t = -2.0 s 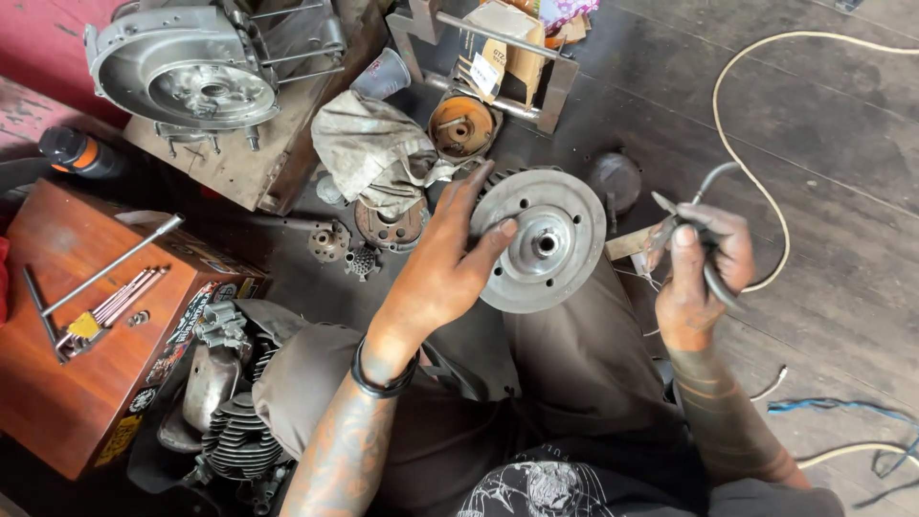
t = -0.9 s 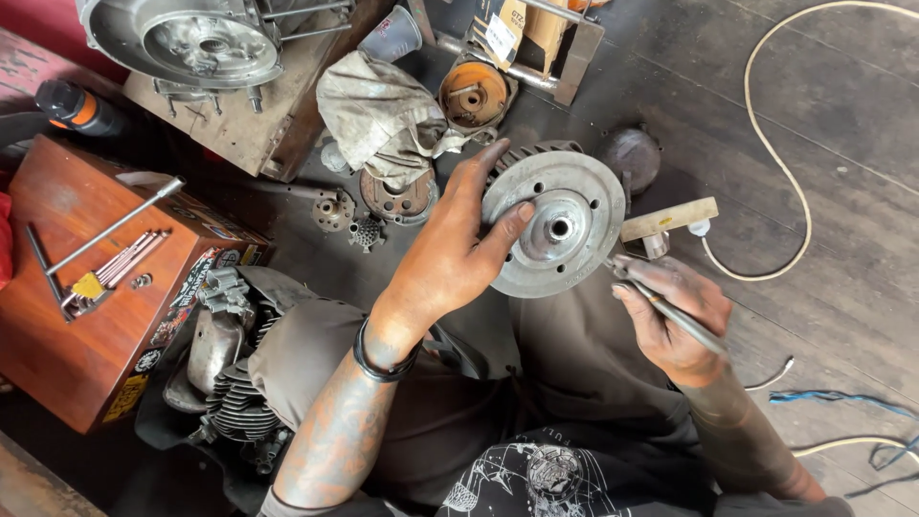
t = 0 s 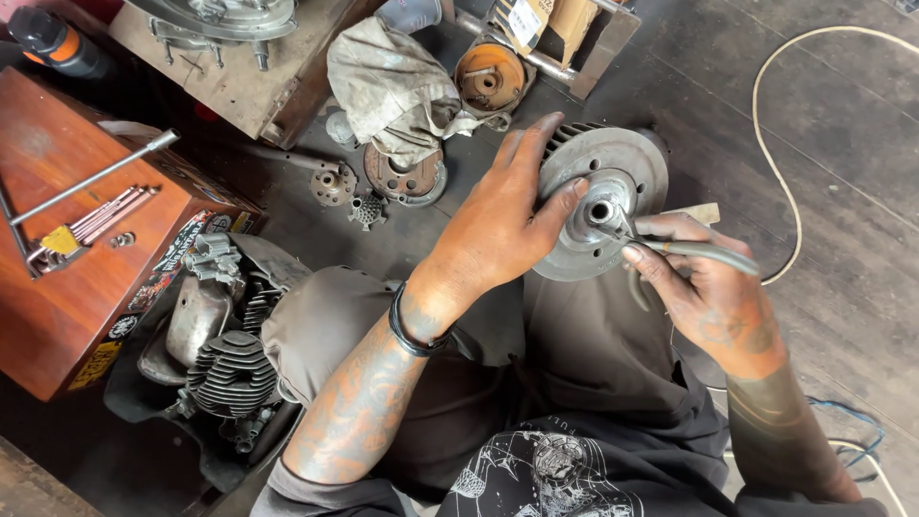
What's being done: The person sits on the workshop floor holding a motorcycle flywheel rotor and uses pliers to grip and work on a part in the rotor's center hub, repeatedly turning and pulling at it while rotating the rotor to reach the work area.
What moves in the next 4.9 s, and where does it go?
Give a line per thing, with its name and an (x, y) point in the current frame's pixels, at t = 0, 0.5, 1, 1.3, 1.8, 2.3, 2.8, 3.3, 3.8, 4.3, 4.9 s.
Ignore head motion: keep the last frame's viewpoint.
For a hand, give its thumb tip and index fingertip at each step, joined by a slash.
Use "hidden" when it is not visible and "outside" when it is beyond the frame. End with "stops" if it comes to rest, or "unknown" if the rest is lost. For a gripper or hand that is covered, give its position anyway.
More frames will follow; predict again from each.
grey-handled pliers: (665, 250) (661, 248) (645, 247) (644, 247) (655, 264) (658, 250) (644, 249) (648, 244) (637, 251) (633, 254) (639, 245)
right hand: (633, 256)/(635, 236) (624, 255)/(623, 241) (607, 248)/(613, 230) (606, 248)/(610, 229) (620, 263)/(636, 260) (622, 253)/(641, 258) (603, 246)/(616, 248) (605, 244)/(622, 247) (598, 241)/(617, 254) (594, 235)/(610, 245) (598, 234)/(610, 245)

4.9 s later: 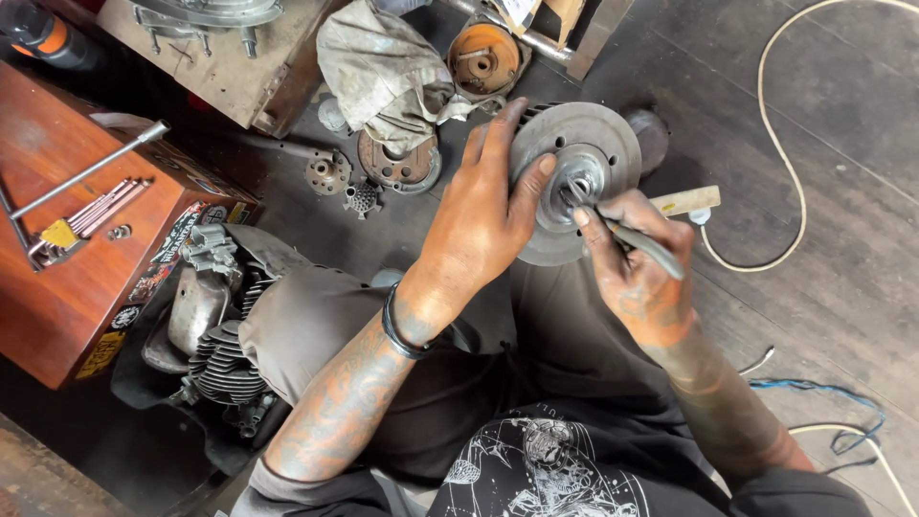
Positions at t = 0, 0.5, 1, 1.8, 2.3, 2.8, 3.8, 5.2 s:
round finned metal flywheel rotor: (573, 182) (569, 184) (576, 187) (574, 189) (573, 186) (569, 190) (574, 217) (567, 220)
grey-handled pliers: (623, 233) (623, 240) (625, 250) (624, 242) (624, 232) (625, 244) (747, 288) (759, 303)
left hand: (547, 172)/(519, 109) (542, 173)/(505, 116) (545, 178)/(513, 117) (541, 184)/(507, 128) (540, 185)/(508, 129) (538, 186)/(506, 130) (525, 223)/(519, 161) (522, 227)/(514, 172)
right hand: (581, 221)/(593, 232) (580, 226)/(599, 238) (584, 237)/(599, 245) (589, 226)/(604, 243) (585, 212)/(596, 231) (585, 224)/(598, 240) (746, 279)/(746, 281) (753, 293)/(766, 285)

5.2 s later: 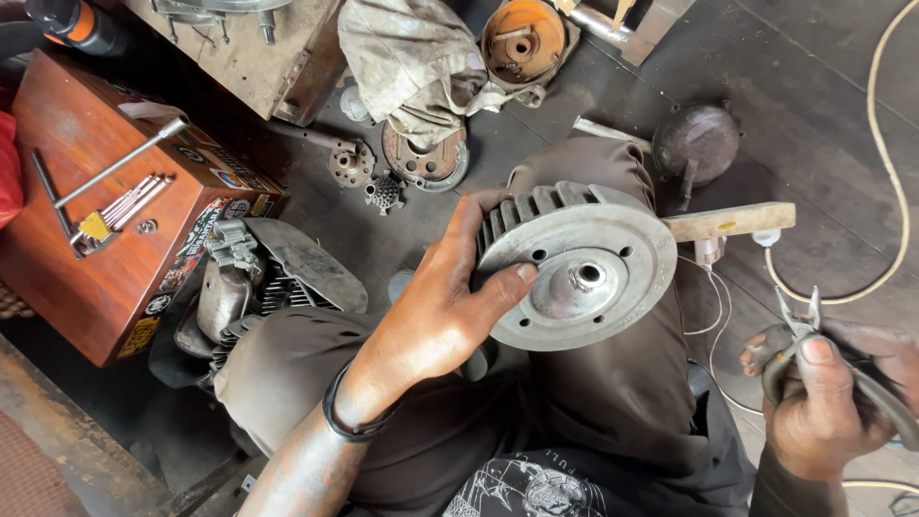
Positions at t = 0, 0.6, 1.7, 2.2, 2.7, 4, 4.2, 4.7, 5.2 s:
round finned metal flywheel rotor: (577, 270) (586, 248) stops
grey-handled pliers: (824, 362) (697, 325) (671, 297) (657, 288) (677, 294) (665, 286) (674, 284) stops
left hand: (520, 277)/(516, 202) (543, 248)/(515, 203) (546, 241)/(523, 200) stops
right hand: (818, 350)/(839, 339) (650, 324)/(669, 311) (627, 292)/(646, 286) (614, 285)/(632, 281) (624, 295)/(649, 296) (618, 283)/(641, 287) stops

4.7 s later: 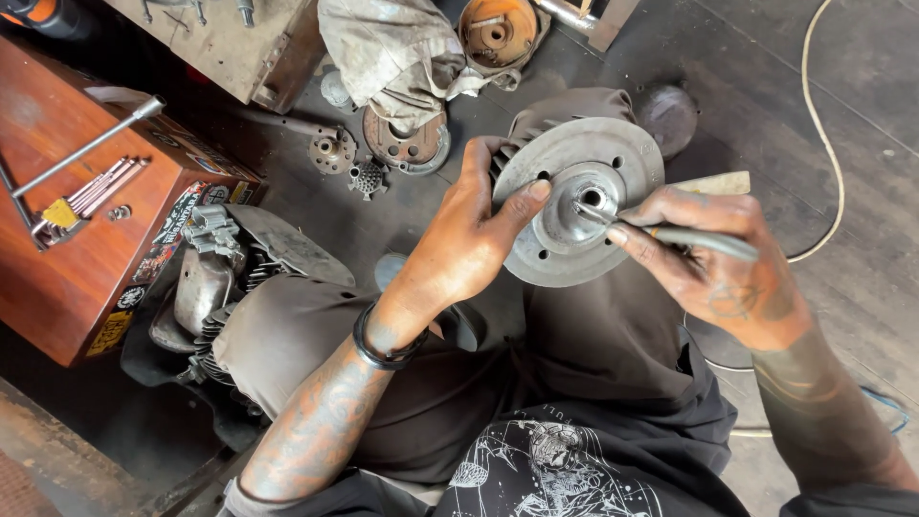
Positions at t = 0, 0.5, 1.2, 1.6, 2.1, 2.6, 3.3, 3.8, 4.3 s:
grey-handled pliers: (661, 233) (663, 234) (664, 230) (665, 212) (671, 206) (670, 205) (671, 212) (666, 215) (664, 216)

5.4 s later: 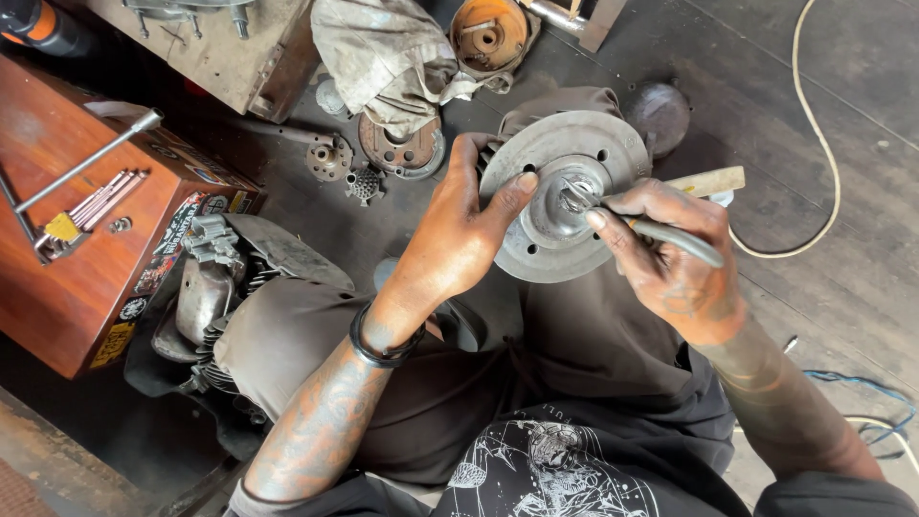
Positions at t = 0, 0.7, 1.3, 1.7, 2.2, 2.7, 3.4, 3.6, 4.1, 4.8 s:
round finned metal flywheel rotor: (566, 194) (566, 191) (552, 200) (550, 195) (547, 197) (547, 199) (554, 196) (558, 198) (561, 198) (566, 190)
grey-handled pliers: (638, 225) (642, 226) (626, 231) (605, 251) (599, 252) (599, 251) (603, 250) (614, 248) (612, 254) (620, 247)
left hand: (526, 184)/(507, 158) (525, 181)/(502, 153) (523, 179)/(510, 137) (526, 163)/(507, 123) (527, 165)/(507, 127) (528, 162)/(507, 124) (535, 160)/(512, 125) (535, 162)/(512, 122) (539, 168)/(517, 127) (546, 161)/(515, 125)
right hand: (594, 222)/(612, 222) (595, 225)/(616, 223) (592, 224)/(595, 213) (587, 230)/(582, 218) (588, 236)/(585, 226) (588, 238)/(579, 228) (587, 234)/(580, 227) (593, 233)/(587, 221) (588, 234)/(590, 231) (585, 222)/(591, 222)

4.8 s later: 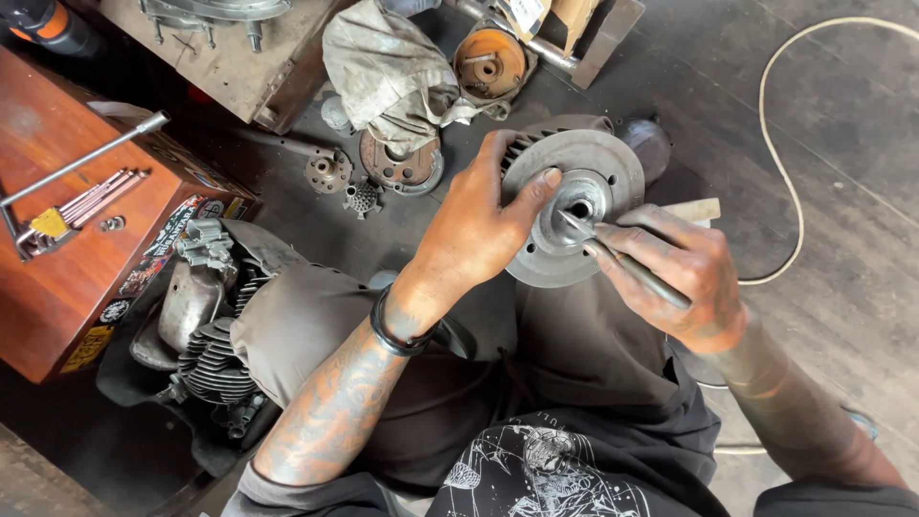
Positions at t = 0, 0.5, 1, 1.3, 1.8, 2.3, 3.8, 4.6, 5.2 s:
round finned metal flywheel rotor: (573, 207) (576, 210) (573, 205) (574, 201) (577, 206) (576, 204) (585, 199) (587, 199) (590, 194)
grey-handled pliers: (622, 258) (635, 252) (637, 246) (644, 242) (640, 251) (649, 244) (650, 232) (640, 242) (657, 224)
left hand: (559, 178)/(526, 148) (551, 181)/(530, 151) (546, 174)/(527, 154) (547, 176)/(526, 153) (548, 177)/(526, 153) (537, 176)/(524, 174) (535, 181)/(517, 186) stops
right hand: (591, 235)/(596, 236) (603, 231)/(611, 238) (599, 231)/(607, 232) (611, 221)/(617, 230) (610, 221)/(618, 227) (612, 219)/(620, 221) (618, 206)/(624, 213) (618, 207)/(626, 221) (624, 200)/(639, 206)

